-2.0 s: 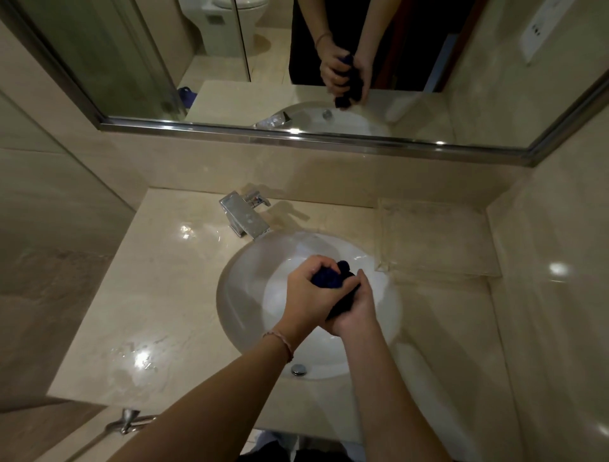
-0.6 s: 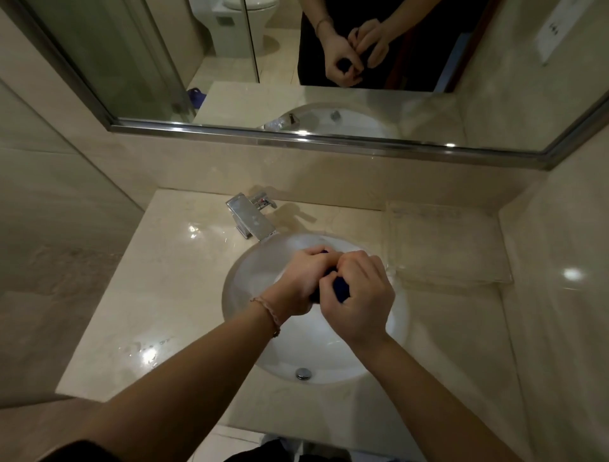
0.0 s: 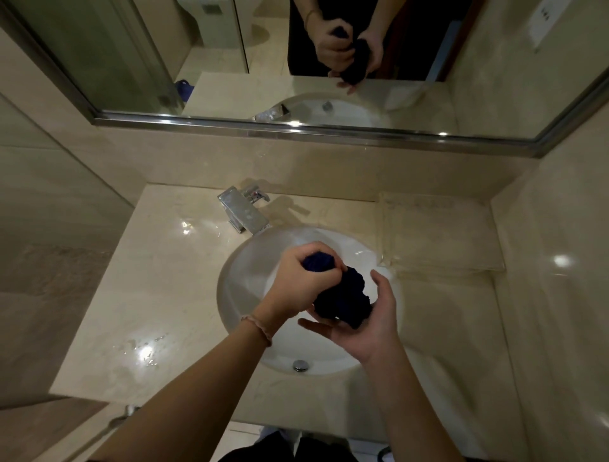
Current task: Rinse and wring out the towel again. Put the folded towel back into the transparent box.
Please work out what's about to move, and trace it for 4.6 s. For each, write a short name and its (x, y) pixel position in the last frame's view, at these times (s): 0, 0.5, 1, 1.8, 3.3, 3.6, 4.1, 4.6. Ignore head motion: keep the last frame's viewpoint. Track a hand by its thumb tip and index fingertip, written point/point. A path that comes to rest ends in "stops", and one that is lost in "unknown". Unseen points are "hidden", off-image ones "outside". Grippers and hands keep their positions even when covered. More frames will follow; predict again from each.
dark blue towel: (339, 291) (325, 267) (324, 272) (326, 285) (322, 257) (314, 272) (308, 289) (311, 272)
left hand: (338, 273)/(340, 267) (321, 242)/(322, 258) (334, 247)/(332, 262) (323, 251)/(316, 247) (321, 240)/(316, 244) (318, 258)/(323, 261) (318, 266)/(324, 276) (312, 247)/(307, 252)
right hand: (363, 270)/(325, 275) (342, 244)/(339, 255) (313, 256)/(319, 267) (348, 271)/(337, 274) (334, 233)/(335, 251) (312, 252)/(318, 272) (309, 271)/(319, 289) (321, 259)/(335, 269)

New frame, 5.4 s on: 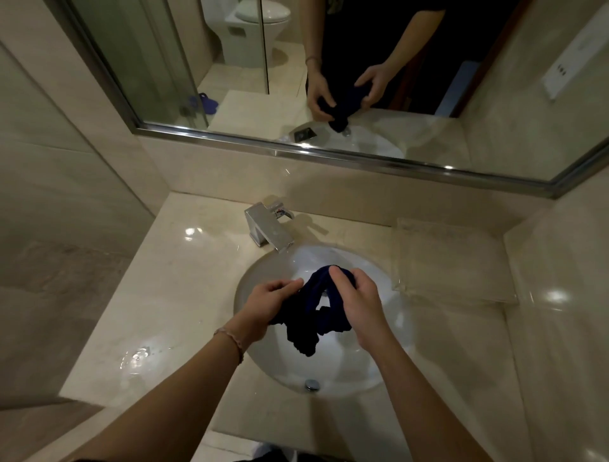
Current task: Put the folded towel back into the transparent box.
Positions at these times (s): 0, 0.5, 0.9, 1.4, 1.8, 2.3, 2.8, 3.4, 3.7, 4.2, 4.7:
dark blue towel: (312, 307) (312, 300) (311, 298) (310, 308) (292, 295) (209, 244) (130, 176) (406, 272) outside (490, 441) (441, 426)
left hand: (304, 281)/(305, 292) (297, 264)/(319, 280) (291, 259)/(306, 275) (285, 246)/(299, 270) (266, 239)/(278, 258) (159, 184)/(174, 205) (15, 87)/(50, 100) (383, 155)/(382, 187) outside (470, 374)/(466, 393) (396, 400)/(372, 412)
right hand: (331, 269)/(332, 282) (317, 262)/(315, 273) (328, 269)/(325, 272) (347, 267)/(332, 273) (321, 281)/(322, 281) (242, 201)/(248, 204) (194, 80)/(197, 65) (583, 222)/(599, 208) outside (564, 451)/(569, 439) outside

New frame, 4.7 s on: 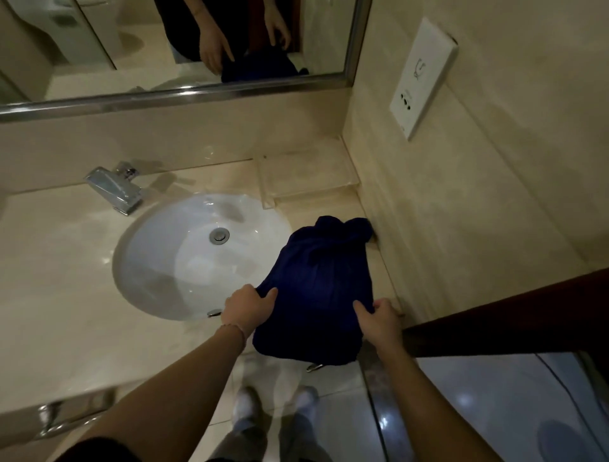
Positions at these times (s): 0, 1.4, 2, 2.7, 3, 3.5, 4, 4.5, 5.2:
dark blue towel: (316, 291) (322, 251) (313, 241) (317, 187) (310, 224) (323, 289) (318, 306) (320, 306) (318, 297)
left hand: (276, 287)/(261, 305) (253, 187)/(237, 172) (226, 213)/(233, 201) (235, 141)/(214, 136) (235, 220)/(215, 217) (251, 313)/(235, 307) (249, 336)/(228, 330) (263, 338)/(255, 325) (273, 305)/(255, 290)
right hand: (353, 300)/(368, 304) (404, 207)/(408, 211) (396, 235)/(402, 230) (419, 135)/(430, 134) (400, 214)/(409, 214) (387, 304)/(390, 304) (386, 335)/(397, 341) (384, 337)/(391, 339) (386, 303)/(389, 303)

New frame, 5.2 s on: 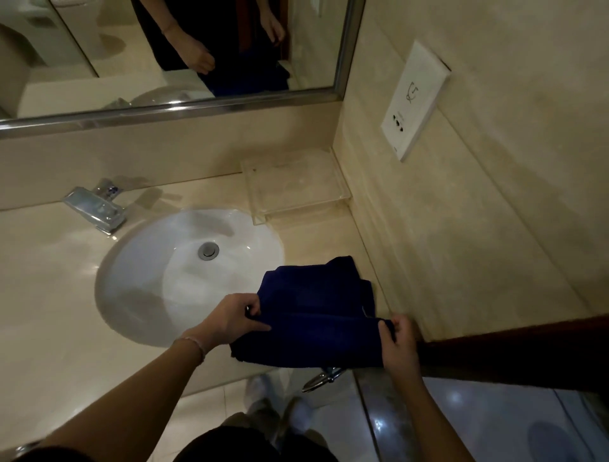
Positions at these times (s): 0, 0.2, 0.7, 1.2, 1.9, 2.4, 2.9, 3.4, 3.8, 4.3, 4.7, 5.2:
dark blue towel: (312, 319) (312, 307) (307, 305) (311, 307) (308, 305) (311, 309) (310, 309) (308, 311) (314, 312) (312, 313) (309, 309) (307, 307)
left hand: (266, 329)/(247, 316) (271, 306)/(250, 291) (273, 280)/(270, 272) (286, 286)/(282, 267) (289, 291)/(286, 263) (288, 285)/(281, 275) (284, 287)/(280, 280) (286, 292)/(289, 282) (294, 288)/(289, 293) (286, 279)/(281, 276) (280, 283)/(265, 256) (277, 270)/(275, 275)
right hand: (381, 323)/(383, 324) (380, 290)/(383, 289) (357, 294)/(367, 272) (361, 285)/(364, 288) (339, 290)/(344, 269) (334, 284)/(341, 274) (340, 288)/(343, 285) (333, 294)/(337, 282) (344, 296)/(348, 310) (356, 281)/(357, 292) (352, 286)/(365, 278) (348, 295)/(355, 297)

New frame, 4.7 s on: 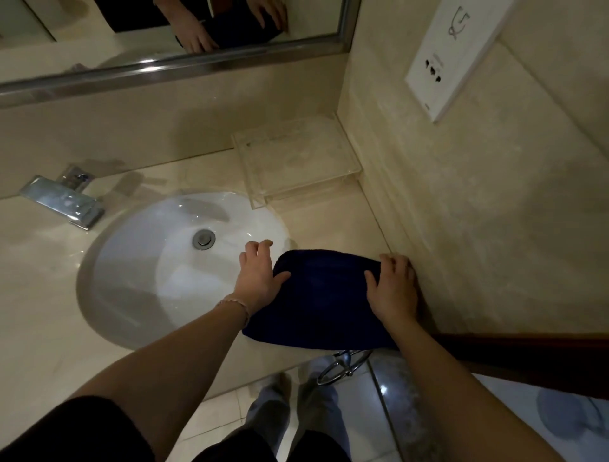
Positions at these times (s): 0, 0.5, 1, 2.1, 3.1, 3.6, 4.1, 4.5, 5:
dark blue towel: (322, 300) (320, 298) (316, 292) (331, 272) (309, 256) (326, 207) (324, 259) (326, 237) (324, 234)
left hand: (287, 273)/(268, 243) (284, 259)/(282, 265) (285, 246)/(285, 248) (329, 245)/(316, 220) (305, 210)/(295, 224) (298, 167)/(293, 178) (287, 254)/(278, 264) (305, 203)/(294, 212) (293, 246)/(285, 246)
right hand: (369, 271)/(382, 261) (366, 282)/(372, 284) (364, 259)/(369, 266) (346, 290)/(374, 301) (334, 258)/(333, 256) (376, 191)/(370, 198) (360, 273)/(361, 283) (369, 216)/(368, 221) (361, 254)/(365, 265)

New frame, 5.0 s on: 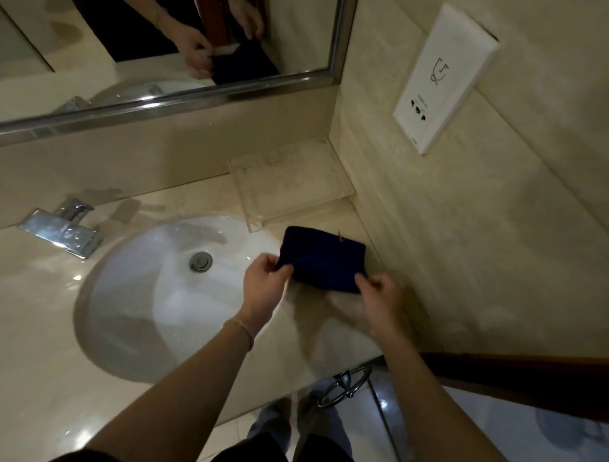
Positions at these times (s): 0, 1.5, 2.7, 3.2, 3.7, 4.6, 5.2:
dark blue towel: (322, 259) (321, 284) (325, 319) stops
transparent box drawer: (291, 185) (291, 185) (291, 185) (293, 180) (294, 182) (307, 223) (310, 227)
left hand: (291, 269)/(283, 271) (297, 282)/(284, 293) (279, 210)/(285, 228) (276, 208)/(278, 213) (277, 210)/(281, 220) (292, 264)/(291, 270) (301, 292)/(277, 291)
right hand: (358, 276)/(362, 287) (352, 277)/(361, 288) (328, 211)/(321, 225) (314, 193)/(306, 207) (313, 203)/(301, 215) (328, 250)/(319, 259) (346, 280)/(362, 273)

